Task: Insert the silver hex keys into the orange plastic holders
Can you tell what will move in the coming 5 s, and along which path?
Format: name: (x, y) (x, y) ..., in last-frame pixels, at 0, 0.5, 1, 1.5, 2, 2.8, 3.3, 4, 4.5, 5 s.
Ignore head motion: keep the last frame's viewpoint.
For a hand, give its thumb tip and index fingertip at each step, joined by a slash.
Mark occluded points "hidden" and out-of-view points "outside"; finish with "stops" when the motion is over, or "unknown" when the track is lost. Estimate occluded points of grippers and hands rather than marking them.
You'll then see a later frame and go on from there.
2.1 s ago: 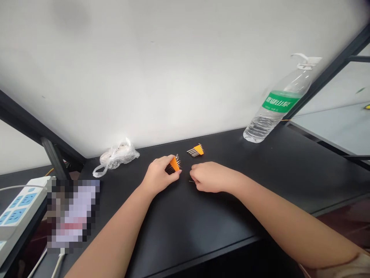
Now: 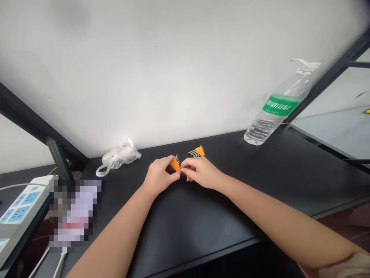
orange hex key holder: (175, 164) (167, 160) (162, 154) stops
orange hex key holder: (200, 151) (199, 153) (183, 169) (180, 169) (172, 164) (181, 167) (181, 165) (173, 164) (171, 161) (170, 160)
bunch of large silver hex keys: hidden hidden hidden (186, 165) (190, 157) stops
bunch of small silver hex keys: hidden hidden hidden hidden hidden hidden (186, 167) (188, 158) (184, 165) (187, 170)
left hand: (178, 171)/(177, 161) (168, 166)/(170, 154) (183, 178)/(184, 164) (184, 178)/(182, 164) (176, 171)/(173, 164) (188, 176)/(183, 169) (188, 174)/(184, 165) (177, 170)/(173, 167) (175, 167)/(170, 167) (175, 165)/(171, 162)
right hand: (184, 171)/(183, 174) (205, 158)/(195, 151) (190, 170)/(181, 167) (186, 172)/(180, 166) (195, 158)/(194, 156) (185, 172)/(188, 178) (185, 169)/(189, 175) (190, 156)/(195, 162) (188, 161)/(192, 167) (193, 166)/(201, 171)

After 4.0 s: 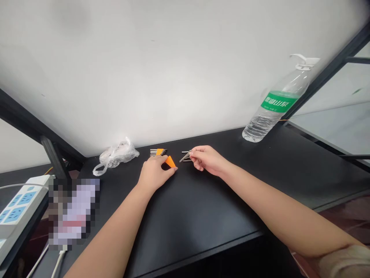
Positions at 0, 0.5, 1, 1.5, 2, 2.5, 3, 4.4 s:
bunch of small silver hex keys: (186, 156) (182, 163) (185, 168) (186, 169) (186, 169) (186, 169) (185, 171) (184, 165)
left hand: (175, 168)/(171, 165) (173, 165)/(168, 165) (173, 163)/(169, 160) (174, 164)/(168, 163) (174, 164)/(168, 163) (175, 164)/(169, 163) (175, 164)/(168, 163) (173, 169)/(173, 156)
right hand: (188, 154)/(193, 159) (186, 159)/(190, 165) (191, 164)/(199, 169) (192, 165)/(190, 168) (194, 162)/(193, 165) (194, 164)/(195, 168) (193, 170)/(193, 173) (190, 169)/(191, 170)

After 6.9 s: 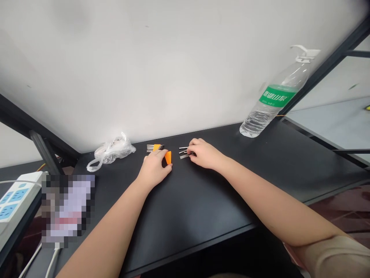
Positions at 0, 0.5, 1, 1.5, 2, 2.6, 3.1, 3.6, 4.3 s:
orange hex key holder: (168, 158) (169, 157) (169, 157) (169, 158) (168, 158) (169, 158) (176, 162) (170, 158) (169, 159)
bunch of large silver hex keys: (184, 150) (181, 150) (184, 150) (182, 155) (182, 157) hidden hidden hidden hidden
left hand: (170, 165)/(170, 153) (170, 165)/(171, 153) (171, 165)/(170, 153) (170, 165)/(170, 154) (171, 165)/(170, 155) (173, 166)/(172, 157) (180, 171)/(179, 163) (174, 166)/(172, 153) (173, 166)/(173, 155)
right hand: (192, 156)/(190, 156) (190, 159)/(184, 160) (193, 151)/(185, 149) (188, 156)/(186, 157) (193, 155)/(190, 157) (189, 150)/(183, 153) (188, 156)/(179, 158) (191, 157)/(189, 158) (187, 151)/(183, 154)

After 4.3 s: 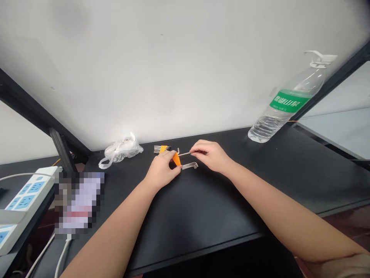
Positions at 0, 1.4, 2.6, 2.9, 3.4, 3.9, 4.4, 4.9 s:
left hand: (180, 167)/(180, 156) (183, 170)/(185, 158) (180, 168)/(181, 154) (180, 168)/(182, 152) (179, 168)/(181, 152) (183, 169)/(187, 156) (182, 165)/(187, 157) (181, 165)/(182, 146)
right hand: (195, 153)/(191, 156) (192, 164)/(189, 165) (195, 157)/(192, 161) (196, 156)/(191, 160) (196, 158)/(190, 163) (192, 163)/(188, 165) (198, 164)/(196, 167) (200, 163)/(199, 164)

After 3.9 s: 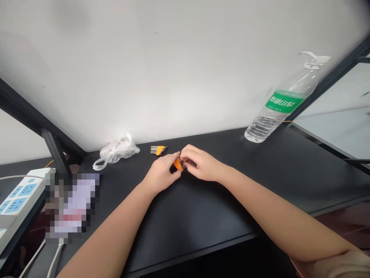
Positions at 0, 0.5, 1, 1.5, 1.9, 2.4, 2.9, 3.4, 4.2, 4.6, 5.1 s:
small silver hex key: hidden hidden hidden hidden hidden hidden hidden (195, 164) (184, 161) stops
left hand: (180, 170)/(183, 157) (179, 166)/(184, 158) (178, 166)/(179, 146) (179, 166)/(178, 147) (179, 167)/(179, 149) (182, 169)/(184, 152) (180, 166)/(183, 158) (179, 168)/(177, 150) stops
right hand: (188, 164)/(184, 166) (195, 164)/(193, 168) (197, 164)/(195, 164) (194, 159)/(190, 162) (194, 157)/(190, 161) (188, 164)/(184, 167) (194, 164)/(193, 168) (204, 168)/(203, 168) (195, 162)/(189, 165) (191, 158)/(186, 162) (187, 162)/(183, 165)

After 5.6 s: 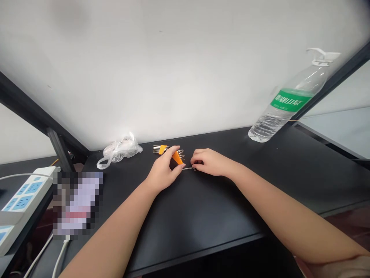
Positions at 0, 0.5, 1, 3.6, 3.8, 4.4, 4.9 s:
right hand: (196, 166)/(194, 168) (203, 168)/(204, 169) (197, 163)/(196, 167) unknown

